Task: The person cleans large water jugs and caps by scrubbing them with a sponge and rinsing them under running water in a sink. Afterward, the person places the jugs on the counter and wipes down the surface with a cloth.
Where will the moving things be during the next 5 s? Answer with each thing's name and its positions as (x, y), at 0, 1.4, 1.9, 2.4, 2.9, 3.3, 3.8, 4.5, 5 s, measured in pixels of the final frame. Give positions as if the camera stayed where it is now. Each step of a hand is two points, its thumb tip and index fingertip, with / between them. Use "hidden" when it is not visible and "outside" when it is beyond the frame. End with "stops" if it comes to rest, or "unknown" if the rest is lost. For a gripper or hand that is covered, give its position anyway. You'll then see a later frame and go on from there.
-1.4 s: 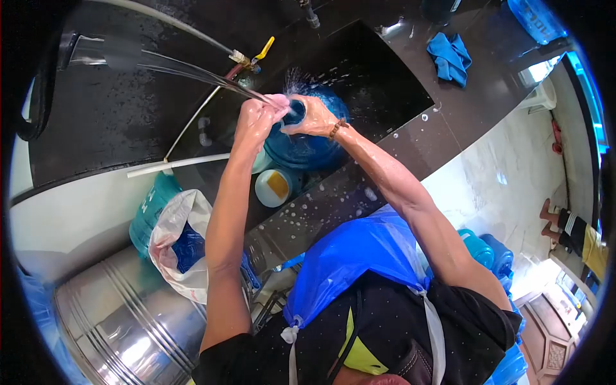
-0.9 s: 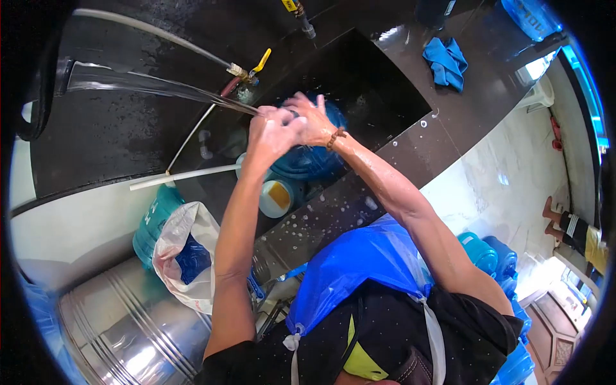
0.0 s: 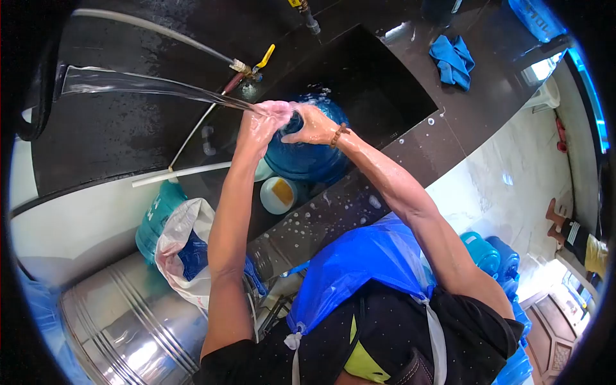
large blue water jug with worn label: (306, 142) (218, 194) (318, 82) (375, 83) (405, 57) (415, 59) (309, 88) (243, 119) (289, 131)
left hand: (284, 111)/(289, 108) (105, 260)/(103, 250) (272, 149)/(276, 138) (356, 104)/(375, 83) (373, 78)/(397, 70) (373, 70)/(401, 62) (306, 107)/(320, 98) (264, 149)/(273, 142) (201, 190)/(207, 186)
right hand: (285, 141)/(282, 112) (300, 117)/(294, 118) (365, 53)/outside unknown

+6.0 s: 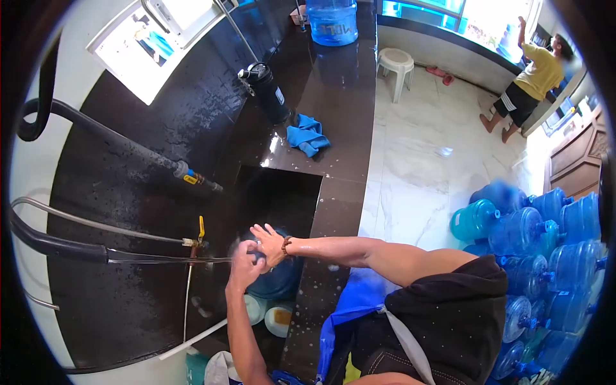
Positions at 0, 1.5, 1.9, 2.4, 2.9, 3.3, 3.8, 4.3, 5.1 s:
left hand: (261, 256)/(256, 257) (228, 258)/(227, 256) (248, 257)/(243, 252) (234, 257)/(232, 258) (244, 252)/(239, 264) (241, 259)/(236, 251) (237, 259)/(235, 255) (246, 255)/(242, 254) (231, 255)/(233, 252)
right hand: (263, 272)/(248, 247) (244, 273)/(233, 255) (255, 275)/(238, 259) (248, 279)/(236, 261) (250, 277)/(239, 258) (251, 276)/(236, 260) (245, 274)/(234, 256) (252, 278)/(233, 256) (243, 273)/(232, 258)

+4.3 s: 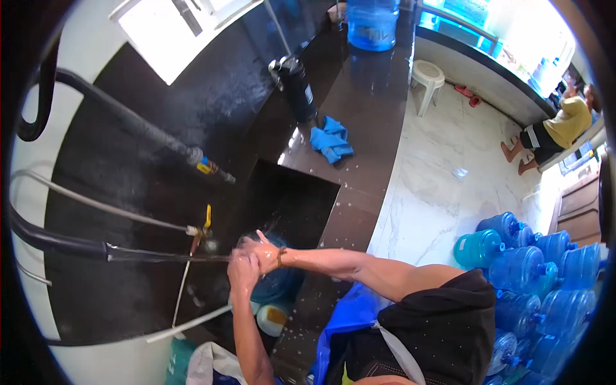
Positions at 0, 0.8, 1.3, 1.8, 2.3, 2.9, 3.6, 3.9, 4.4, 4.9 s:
large blue water jug with worn label: (269, 271) (265, 269) (267, 267) (264, 270) (265, 270) (259, 266) (217, 316) (228, 303) (244, 240) (263, 194)
left hand: (251, 255)/(247, 253) (236, 253)/(239, 250) (252, 251)/(248, 257) (239, 258)/(238, 252) (253, 252)/(251, 255) (239, 253)/(234, 249) (153, 347)/(143, 341) (177, 360)/(167, 356) (235, 302)/(236, 294) (272, 246)/(277, 239)
right hand: (253, 277)/(237, 252) (245, 272)/(236, 254) (256, 273)/(244, 247) (244, 273)/(234, 258) (256, 269)/(243, 255) (249, 267)/(237, 250) (254, 247)/(254, 254) (249, 237)/(253, 242) (237, 216)/(253, 165) (255, 218)/(244, 151)

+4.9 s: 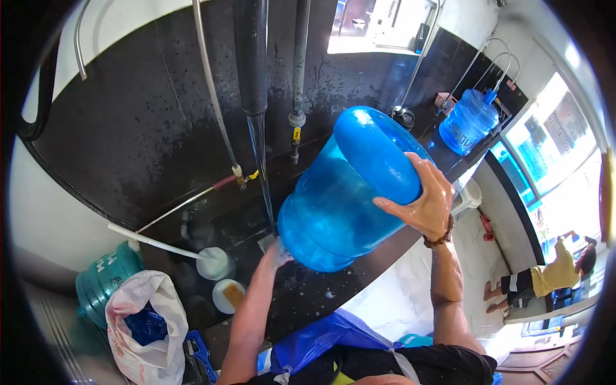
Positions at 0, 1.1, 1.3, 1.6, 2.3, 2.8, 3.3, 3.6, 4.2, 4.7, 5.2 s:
large blue water jug with worn label: (346, 191) (403, 174) (401, 175) (362, 173) (283, 224) (282, 254) (288, 252) (288, 251) (290, 245) (287, 250) (280, 247)
left hand: (295, 235)/(301, 232) (280, 220)/(283, 233) (279, 220)/(286, 233) (284, 215)/(292, 214) (202, 214)/(196, 216) (286, 229)/(272, 228) (291, 227)/(280, 230) (294, 234)/(283, 233) (274, 221)/(272, 220) (283, 231)/(286, 227) (269, 223)/(272, 221)
right hand: (377, 201)/(407, 156) (451, 148)/(480, 93) (458, 163)/(487, 99) (408, 178)/(439, 122) (335, 200)/(338, 192) (271, 251)/(275, 222) (274, 251)/(276, 224) (272, 248)/(277, 222) (266, 239)/(267, 219) (268, 248)/(266, 223) (261, 242)/(264, 221)

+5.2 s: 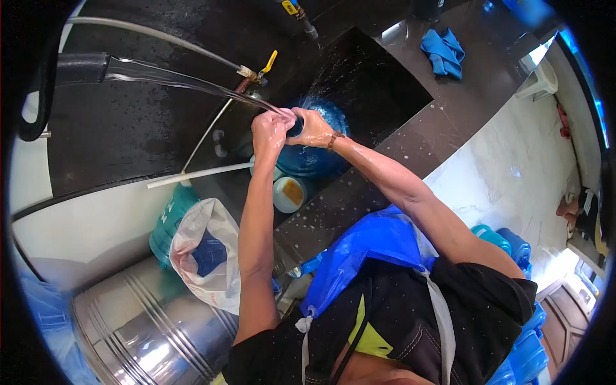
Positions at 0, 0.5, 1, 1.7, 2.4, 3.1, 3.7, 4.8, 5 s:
large blue water jug with worn label: (310, 141) (310, 138) (315, 139) (312, 134) (315, 131) (323, 131) (321, 131) (213, 210) (272, 205)
yellow lever handle of blue valve: (290, 8) (290, 8) (290, 8) (290, 8) (290, 8) (305, 10) (317, 13) stops
left hand: (288, 118)/(292, 114) (290, 116)/(289, 115) (309, 126)/(306, 124) (292, 116)/(294, 110) (311, 124)/(303, 116) (309, 125)/(299, 104) (311, 113)/(301, 110) (153, 275)/(144, 272) (185, 261)/(182, 251)
right hand: (287, 140)/(288, 114) (287, 137)/(288, 112) (302, 134)/(297, 111) (290, 135)/(291, 115) (300, 136)/(292, 111) (283, 15)/(286, 15) (305, 44)/(306, 52) (282, 118)/(305, 101) (370, 136)/(394, 106)

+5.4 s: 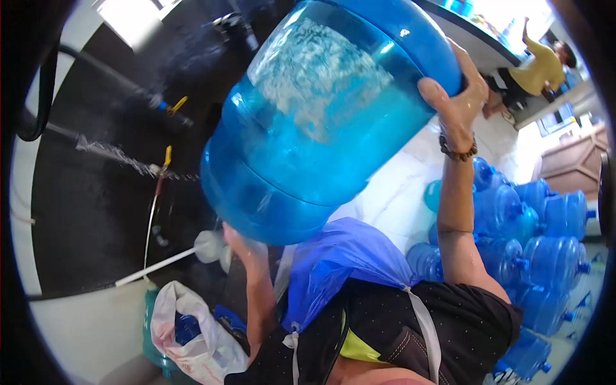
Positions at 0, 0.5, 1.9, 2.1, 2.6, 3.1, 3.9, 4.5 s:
large blue water jug with worn label: (322, 120) (457, 163) (453, 99) (457, 76) (441, 51) outside outside outside
left hand: (237, 217)/(238, 205) (421, 187)/(417, 182) (402, 95)/(399, 93) (406, 90)/(402, 89) (403, 82)/(399, 84) (337, 25)/(338, 26) (281, 5)/(274, 3) (287, 15)/(276, 13)
right hand: (408, 81)/(435, 39) (492, 223)/(518, 192) (483, 119)/(514, 85) (489, 96)/(507, 64) (491, 48)/(489, 42) outside outside outside

